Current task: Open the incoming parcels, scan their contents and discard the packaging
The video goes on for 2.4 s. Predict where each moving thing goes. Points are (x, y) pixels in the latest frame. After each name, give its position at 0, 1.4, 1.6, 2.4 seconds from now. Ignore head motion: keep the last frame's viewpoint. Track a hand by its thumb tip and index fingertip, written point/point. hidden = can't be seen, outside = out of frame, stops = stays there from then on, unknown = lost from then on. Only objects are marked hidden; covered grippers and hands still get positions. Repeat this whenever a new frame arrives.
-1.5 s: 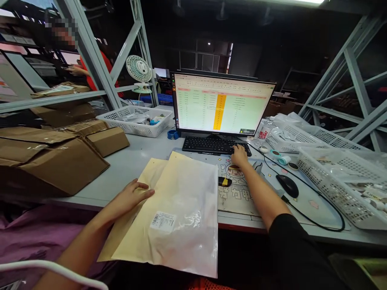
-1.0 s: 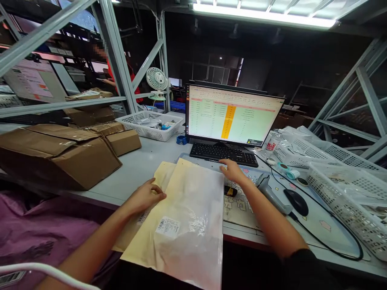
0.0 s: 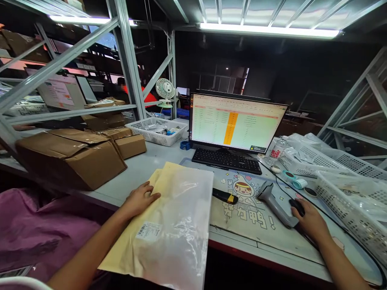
stack of yellow and clear mailer bags: (166, 222) (172, 253) (178, 285) (218, 263)
black computer mouse: (299, 209) (311, 231) (311, 231) hidden
left hand: (160, 193)/(154, 195) (137, 268)/(152, 234) outside/(153, 250) (215, 284)/(211, 261)
right hand: (293, 206)/(293, 200) outside/(193, 252) outside/(214, 268) outside

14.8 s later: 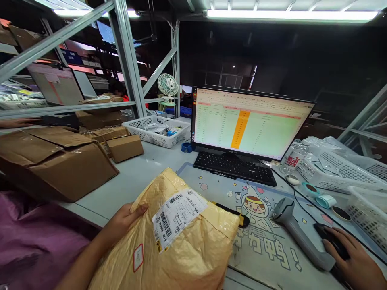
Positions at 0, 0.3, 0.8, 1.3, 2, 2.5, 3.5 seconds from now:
yellow padded envelope with shipping label: (169, 242) (168, 246) (164, 254) (165, 272) hidden hidden (137, 276)
black computer mouse: hidden (332, 240) (330, 238) (341, 250) (352, 264) stops
grey handheld barcode scanner: (299, 232) (299, 232) (299, 232) (299, 232) (299, 232) (299, 232) (294, 222)
left hand: (151, 204)/(151, 214) (151, 207)/(151, 215) (151, 208)/(151, 212) (149, 211)/(151, 213) outside outside (163, 197)/(158, 202)

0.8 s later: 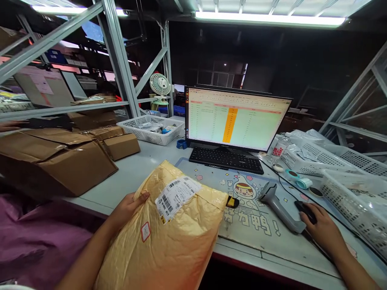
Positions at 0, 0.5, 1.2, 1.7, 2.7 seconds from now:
yellow padded envelope with shipping label: (166, 232) (168, 244) outside outside (144, 247)
black computer mouse: (306, 212) (311, 218) (317, 226) stops
left hand: (152, 194)/(152, 200) (151, 196)/(152, 200) outside outside (163, 183)/(158, 189)
right hand: (302, 212)/(302, 204) (309, 207)/(311, 199) outside unknown

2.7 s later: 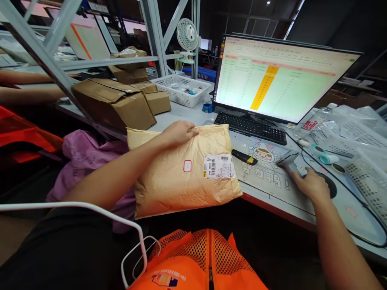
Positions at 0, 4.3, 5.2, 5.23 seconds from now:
pink zippered fabric sack: (91, 165) (93, 177) (91, 185) (92, 184)
left hand: (198, 131)/(192, 136) (101, 196)/(100, 198) (91, 189)/(94, 187) (90, 188)/(93, 186)
right hand: (290, 170)/(306, 169) (137, 182)/(142, 181) (140, 183)/(141, 183) (140, 183)/(141, 183)

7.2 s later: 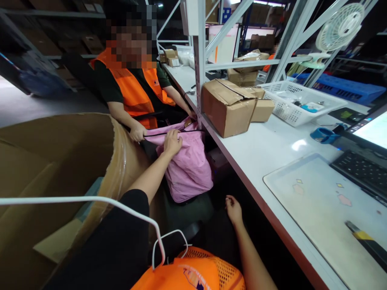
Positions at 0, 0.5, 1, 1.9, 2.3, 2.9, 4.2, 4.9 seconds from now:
pink zippered fabric sack: (184, 161) (186, 163) (183, 161) (190, 163) (186, 163) (188, 164) (198, 169) (198, 169)
small taped cardboard box with white label: hidden hidden hidden (195, 166) (195, 166) hidden (279, 152) (373, 192)
left hand: (181, 138)/(180, 132) (184, 140)/(180, 138) (193, 155)/(192, 153) (208, 181)/(207, 181) (199, 181)/(198, 175) unknown
right hand: (226, 195)/(225, 197) (227, 195)/(225, 197) (226, 194)/(225, 196) (218, 183)/(221, 183) (226, 177)/(224, 177) (233, 192)/(231, 194) outside outside

